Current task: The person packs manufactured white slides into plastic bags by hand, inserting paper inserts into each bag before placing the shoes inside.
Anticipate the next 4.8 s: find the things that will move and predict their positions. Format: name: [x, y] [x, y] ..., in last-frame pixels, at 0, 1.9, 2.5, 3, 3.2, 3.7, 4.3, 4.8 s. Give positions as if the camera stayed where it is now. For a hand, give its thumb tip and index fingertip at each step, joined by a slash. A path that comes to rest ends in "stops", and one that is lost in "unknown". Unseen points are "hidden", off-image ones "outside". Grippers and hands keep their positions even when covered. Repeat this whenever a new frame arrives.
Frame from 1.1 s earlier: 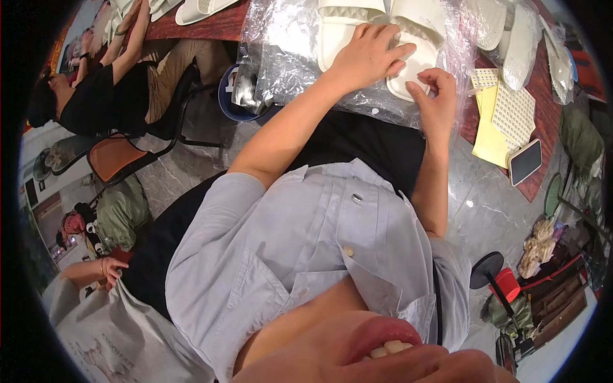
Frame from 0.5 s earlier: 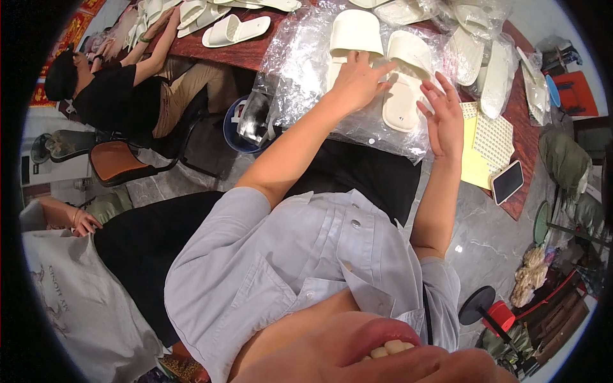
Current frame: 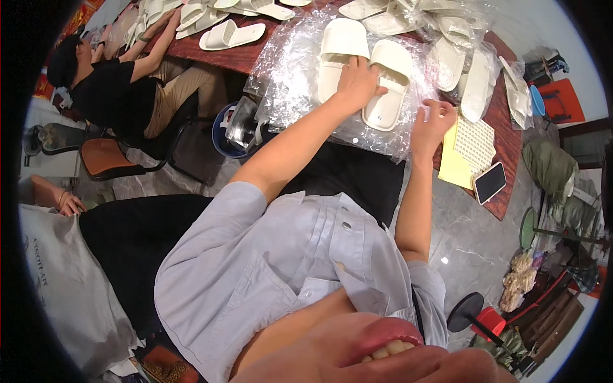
pair of white slides: [364, 72] [229, 9] hidden hidden hidden hidden hidden hidden
pair of white slides: [477, 84] [477, 84] [477, 84] [478, 83] [477, 81] [543, 98] [373, 81] [361, 85]
clear plastic bag: [478, 86] [478, 86] [478, 86] [480, 84] [479, 82] [553, 114] [363, 70] [369, 83]
left hand: [385, 93]/[379, 72] outside [385, 128]/[397, 108] [387, 125]/[398, 107] [386, 126]/[396, 107] [397, 124]/[405, 105] [207, 353]/[228, 306] [403, 141]/[417, 121]
right hand: [423, 111]/[428, 103] [409, 117]/[416, 103] [405, 115]/[413, 101] [466, 120]/[483, 96] [463, 117]/[474, 92] [580, 98]/[582, 95] [350, 9]/[335, 2] [410, 83]/[406, 77]

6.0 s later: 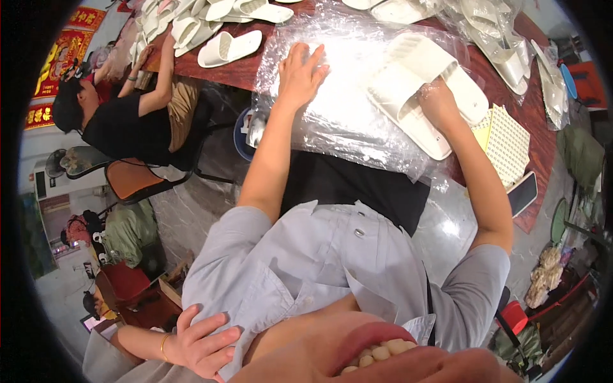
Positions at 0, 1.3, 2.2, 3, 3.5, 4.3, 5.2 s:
pair of white slides: [424, 91] [238, 173] [402, 79] [407, 77] stops
clear plastic bag: [359, 94] [348, 92] [319, 90] stops
left hand: [325, 69]/[321, 49] [389, 96]/[387, 70] [373, 73]/[365, 48] stops
right hand: [420, 102]/[417, 99] [257, 146]/[247, 141] [406, 82]/[404, 75] [383, 108]/[385, 104] [379, 107]/[383, 105] [378, 104]/[382, 103] [380, 99]/[385, 97]

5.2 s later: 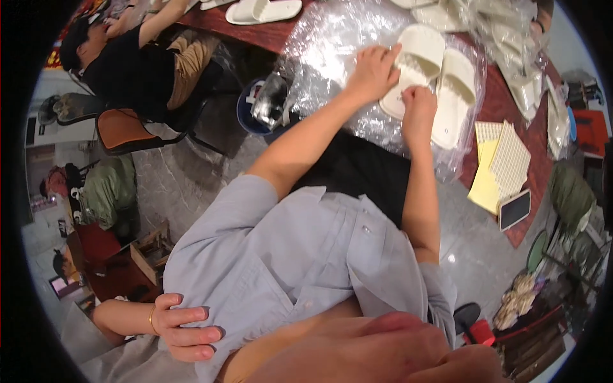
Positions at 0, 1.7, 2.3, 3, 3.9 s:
pair of white slides: [434, 84] [444, 96] [433, 80] [432, 82] [436, 86]
left hand: [397, 73]/[398, 47] [441, 72]/[450, 54] outside/[239, 356] [210, 379]/[236, 356] outside/[236, 360]

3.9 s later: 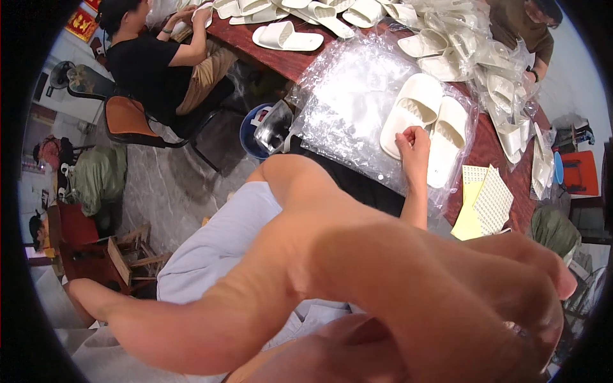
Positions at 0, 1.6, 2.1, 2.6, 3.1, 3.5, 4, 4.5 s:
pair of white slides: [429, 126] [423, 115] [425, 120] [450, 129] [479, 68] outside hidden hidden
clear plastic bag: [364, 105] [364, 105] [364, 105] [364, 105] [376, 106] [392, 109] [391, 119] [391, 119]
pair of white slides: [511, 134] [511, 134] [511, 134] [511, 134] [511, 134] [511, 134] [511, 134] [512, 118]
clear plastic bag: [511, 136] [511, 136] [511, 136] [511, 136] [511, 136] [511, 136] [511, 136] [512, 120]
left hand: [184, 380]/[218, 358] [376, 293]/[417, 254] [407, 95]/[404, 91] [414, 137]/[424, 100] [413, 147]/[430, 110] [407, 151]/[414, 121] [401, 146]/[407, 108] [404, 135]/[408, 120]
right hand: [397, 140]/[404, 136] [391, 136]/[397, 132] [410, 127]/[416, 117] [452, 127]/[455, 119] [479, 62]/[473, 53] outside [466, 47]/[468, 37] [502, 116]/[523, 134]

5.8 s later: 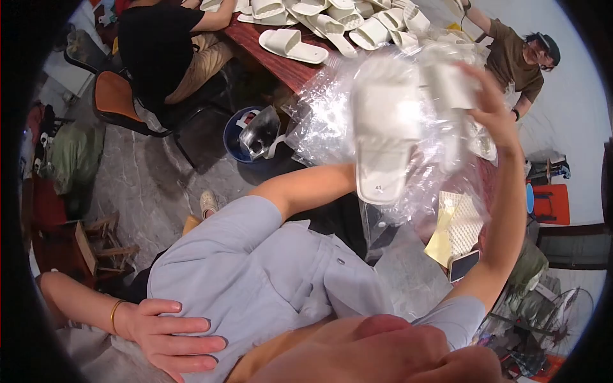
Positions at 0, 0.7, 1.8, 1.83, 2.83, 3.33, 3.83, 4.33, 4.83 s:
pair of white slides: [417, 120] [376, 126] [378, 136] [378, 136] [413, 159] [423, 173] [470, 163] [353, 151] [400, 132]
clear plastic bag: [421, 144] [398, 150] [389, 150] [391, 150] [367, 134] [359, 132] [362, 140] [381, 118] [349, 129]
left hand: [289, 354]/[328, 301] [406, 169]/[425, 155] [393, 128]/[401, 116] [378, 101]/[382, 86] [328, 85]/[333, 78] [397, 158]/[413, 128] [381, 173]/[395, 142] [382, 167]/[388, 133] [368, 136]/[374, 122]
right hand: [464, 112]/[463, 69] [438, 178]/[436, 170] [449, 138]/[438, 124] [452, 140]/[440, 127] [416, 167]/[407, 157] [422, 174]/[420, 166] [475, 165]/[477, 163] [364, 140]/[358, 141] [390, 135]/[391, 123]

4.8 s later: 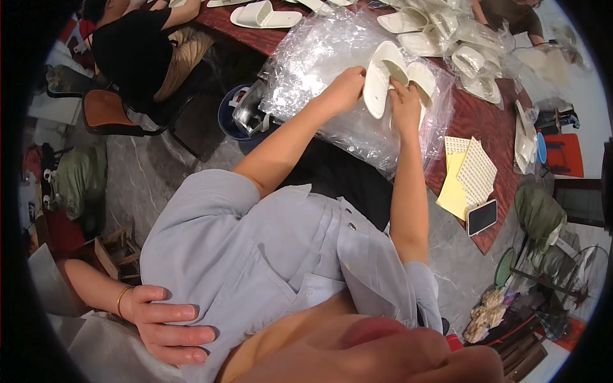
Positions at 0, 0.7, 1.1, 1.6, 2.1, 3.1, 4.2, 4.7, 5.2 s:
pair of white slides: [400, 84] [403, 95] [398, 100] [398, 96] [404, 96] [398, 98] [399, 98] [401, 96] [404, 98]
left hand: [369, 94]/[374, 79] [382, 99]/[397, 77] [388, 87]/[403, 44] [213, 249]/[297, 257] [130, 4]/outside [347, 44]/[354, 34] [366, 102]/[373, 90] [367, 102]/[375, 91] [372, 104]/[380, 91]
right hand: [393, 92]/[393, 80] [391, 116]/[391, 110] [385, 126]/[387, 123] [377, 118]/[383, 115] [384, 118]/[388, 116] [386, 119]/[388, 116] [383, 118]/[386, 117] [384, 116]/[387, 113] [386, 121]/[389, 116]

